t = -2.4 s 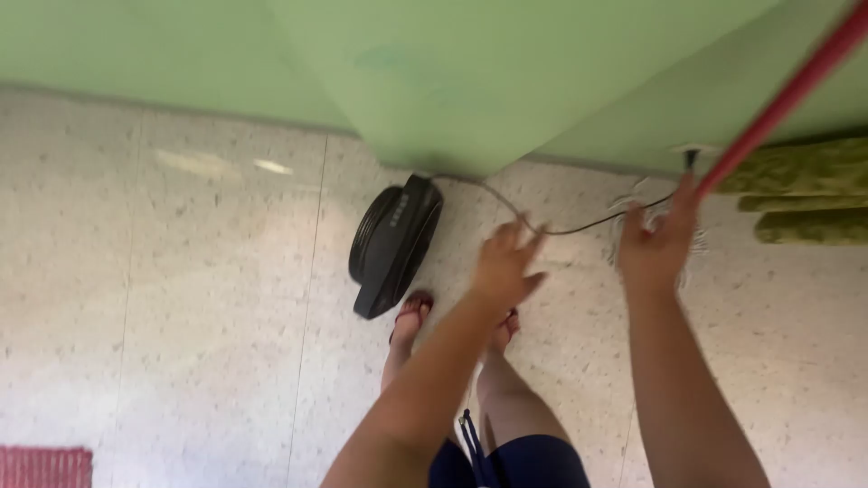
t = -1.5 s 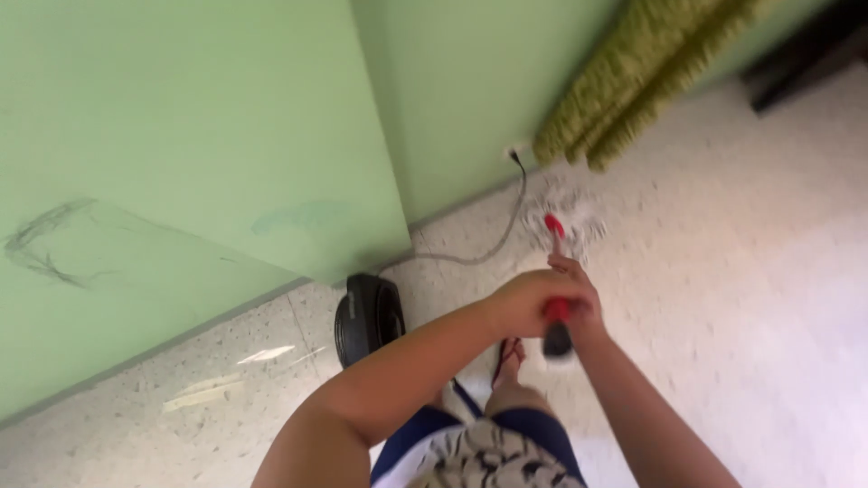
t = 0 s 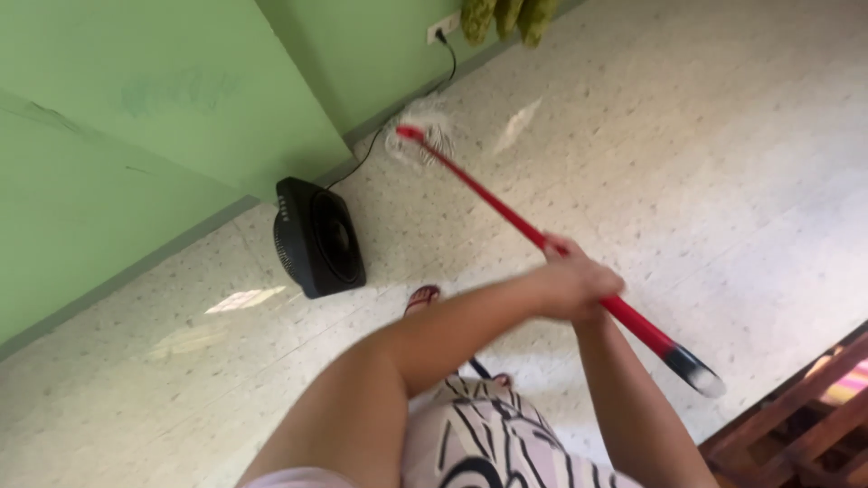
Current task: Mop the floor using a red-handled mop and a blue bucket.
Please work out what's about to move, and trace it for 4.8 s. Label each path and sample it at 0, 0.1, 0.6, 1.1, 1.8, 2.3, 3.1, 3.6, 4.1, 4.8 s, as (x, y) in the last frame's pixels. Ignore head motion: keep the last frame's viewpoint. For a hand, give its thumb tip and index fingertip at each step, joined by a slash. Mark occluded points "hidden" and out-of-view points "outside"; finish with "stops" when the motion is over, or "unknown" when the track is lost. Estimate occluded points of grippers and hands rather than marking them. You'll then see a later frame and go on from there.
red-handled string mop: (529, 233) (553, 261) (565, 320) (484, 203) (506, 256) (531, 240) (493, 220) (539, 316) (473, 235) (555, 360)
left hand: (595, 300)/(612, 292) (645, 358)/(663, 343) (673, 419)/(699, 418) (481, 210)/(488, 168) (523, 275)/(518, 269) (536, 243)/(529, 244) (487, 221)/(483, 218) (561, 331)/(551, 331) (473, 237)/(471, 231) (581, 395)/(571, 385)
right hand: (563, 291)/(560, 281) (574, 303)/(570, 293) (534, 311)/(530, 299) (479, 208)/(481, 196) (551, 291)/(548, 296) (570, 253)/(559, 246) (516, 223)/(510, 231) (602, 367)/(598, 375) (460, 232)/(463, 222) (616, 406)/(606, 410)

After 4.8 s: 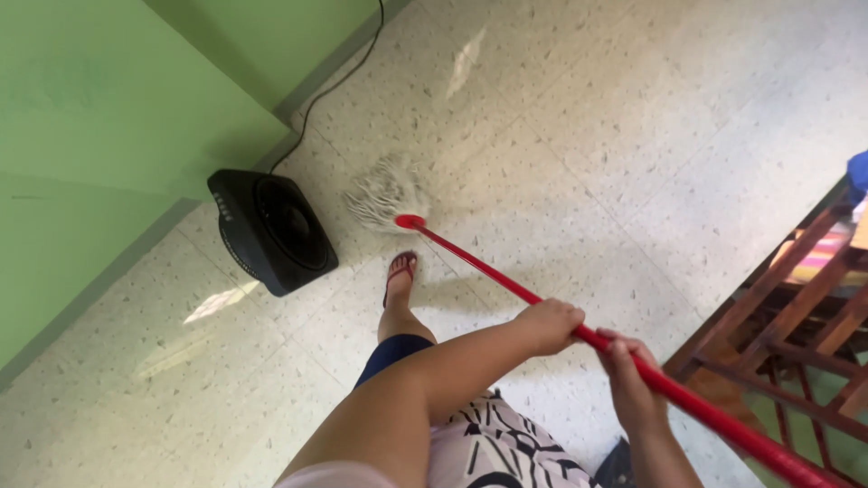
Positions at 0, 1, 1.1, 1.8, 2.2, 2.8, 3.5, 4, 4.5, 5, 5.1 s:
red-handled string mop: (549, 309) (487, 232) (510, 258) (488, 276) (473, 239) (488, 449) (533, 247) (503, 353) (461, 434) (557, 289) (569, 272)
left hand: (580, 337)/(569, 330) (476, 236)/(484, 231) (509, 266)/(517, 263) (484, 284)/(493, 278) (471, 223)/(469, 224) outside (517, 233)/(526, 236) (490, 382)/(499, 393) (445, 478)/outside (546, 275)/(551, 285) (556, 260)/(561, 268)
right hand: (617, 344)/(607, 349) (510, 240)/(509, 238) (549, 278)/(547, 278) (514, 300)/(511, 298) (487, 252)/(487, 247) outside (547, 262)/(546, 261) (507, 438)/(507, 433) outside (565, 309)/(569, 308) (578, 290)/(582, 290)

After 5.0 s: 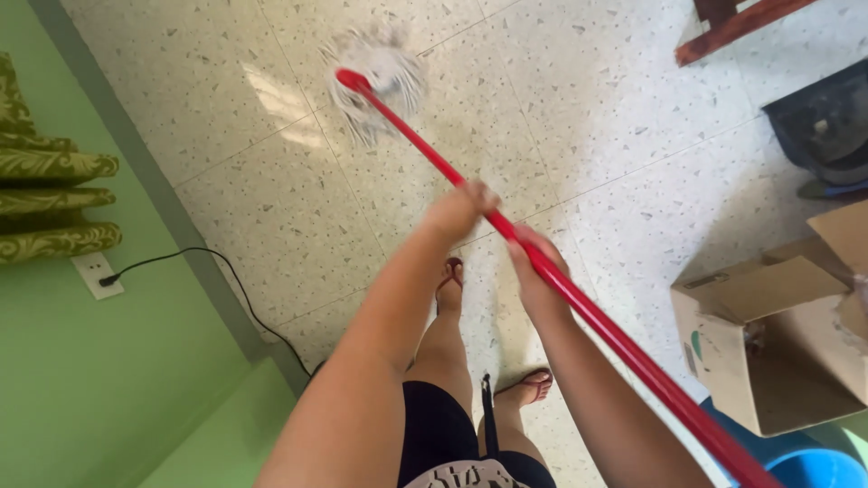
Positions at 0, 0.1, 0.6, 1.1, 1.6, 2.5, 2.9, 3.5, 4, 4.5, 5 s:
red-handled string mop: (495, 220) (480, 195) (617, 350) (623, 362) (561, 158) (648, 408) (593, 274) (612, 241) (634, 343) (581, 189) (595, 168)
left hand: (480, 211)/(496, 207) (467, 190)/(480, 184) (641, 384)/(662, 378) (633, 391)/(655, 387) (542, 147)/(547, 130) (671, 467)/(688, 461) (607, 282)/(588, 248) (604, 241)/(605, 227) (637, 387)/(645, 375) (593, 224)/(600, 216) (601, 170)/(567, 141)
right hand: (513, 245)/(518, 230) (496, 218)/(501, 205) (705, 466)/(707, 450) (709, 487)/(693, 471) (600, 186)/(595, 179) outside (651, 357)/(642, 344) (673, 358)/(686, 328) outside/(696, 465) (597, 219)/(606, 213) (611, 195)/(617, 175)

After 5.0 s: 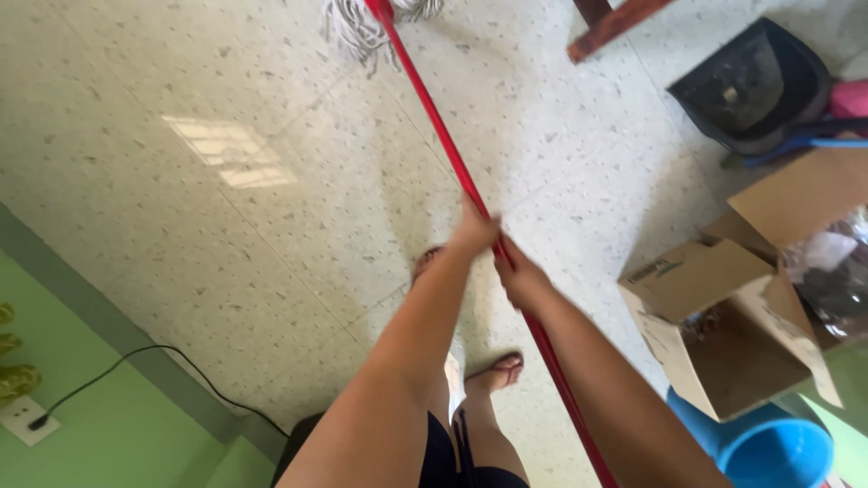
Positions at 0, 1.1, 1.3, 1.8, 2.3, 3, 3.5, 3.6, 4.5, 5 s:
red-handled string mop: (486, 221) (485, 193) (514, 242) (533, 326) (524, 233) (550, 337) (554, 266) (560, 279) (461, 404) (354, 415)
left hand: (498, 214)/(460, 190) (481, 141)/(460, 124) (521, 230)/(494, 205) (572, 410)/(538, 370) (534, 200)/(504, 168) (585, 452)/(576, 426) (562, 244)/(540, 205) (571, 267)/(547, 221) (516, 428)/(520, 418) (413, 434)/(414, 412)
right hand: (496, 260)/(502, 232) (489, 209)/(493, 189) (530, 300)/(533, 278) (583, 461)/(585, 436) (526, 243)/(525, 224) (584, 483)/(590, 460) (555, 289)/(558, 265) (562, 312)/(567, 284) outside/(564, 460) (451, 464)/(442, 438)

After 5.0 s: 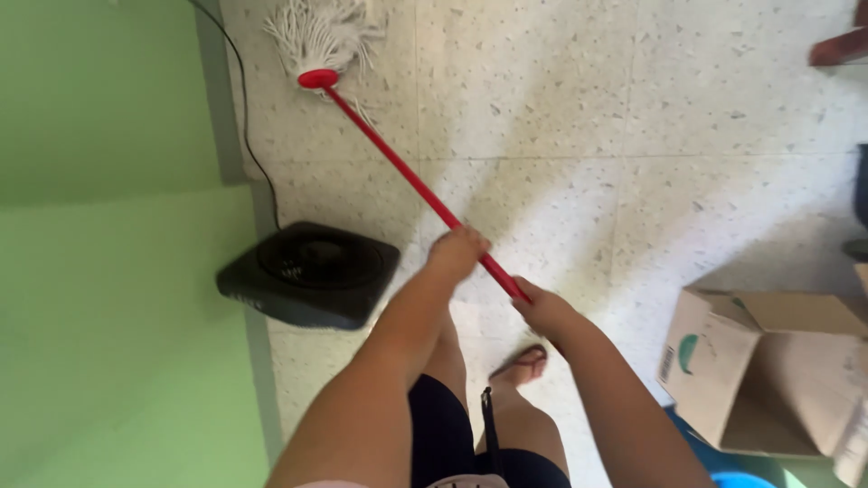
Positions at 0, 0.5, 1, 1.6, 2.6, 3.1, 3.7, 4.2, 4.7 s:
red-handled string mop: (434, 203) (580, 341) (431, 273) (551, 368) (462, 275) (511, 479) (555, 341) (573, 360) (575, 393)
left hand: (472, 263)/(486, 244) (662, 422)/(670, 404) (409, 257)/(412, 249) (605, 429)/(613, 421) (466, 319)/(471, 303) outside (540, 344)/(559, 333) (537, 437)/(546, 428) (539, 468)/(548, 467)
right hand: (512, 301)/(510, 277) (744, 485)/(742, 449) (449, 304)/(450, 283) outside (490, 416)/(495, 400) outside (541, 437)/(541, 424) outside unknown

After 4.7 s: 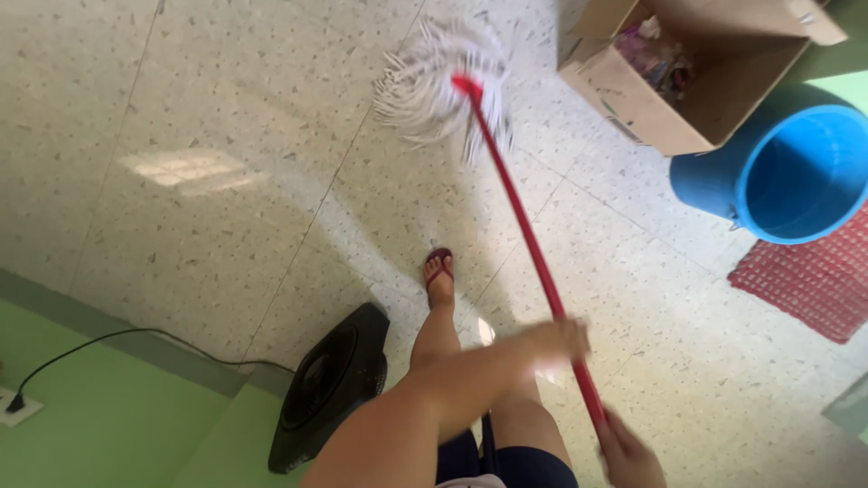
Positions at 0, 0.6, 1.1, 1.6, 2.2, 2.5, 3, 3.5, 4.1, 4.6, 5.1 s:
red-handled string mop: (540, 266) (541, 217) (577, 254) (536, 78) outside outside outside hidden hidden hidden outside
left hand: (572, 348)/(581, 337) (530, 235)/(551, 218) (590, 305)/(621, 273) (531, 135)/(548, 94) outside outside outside unknown

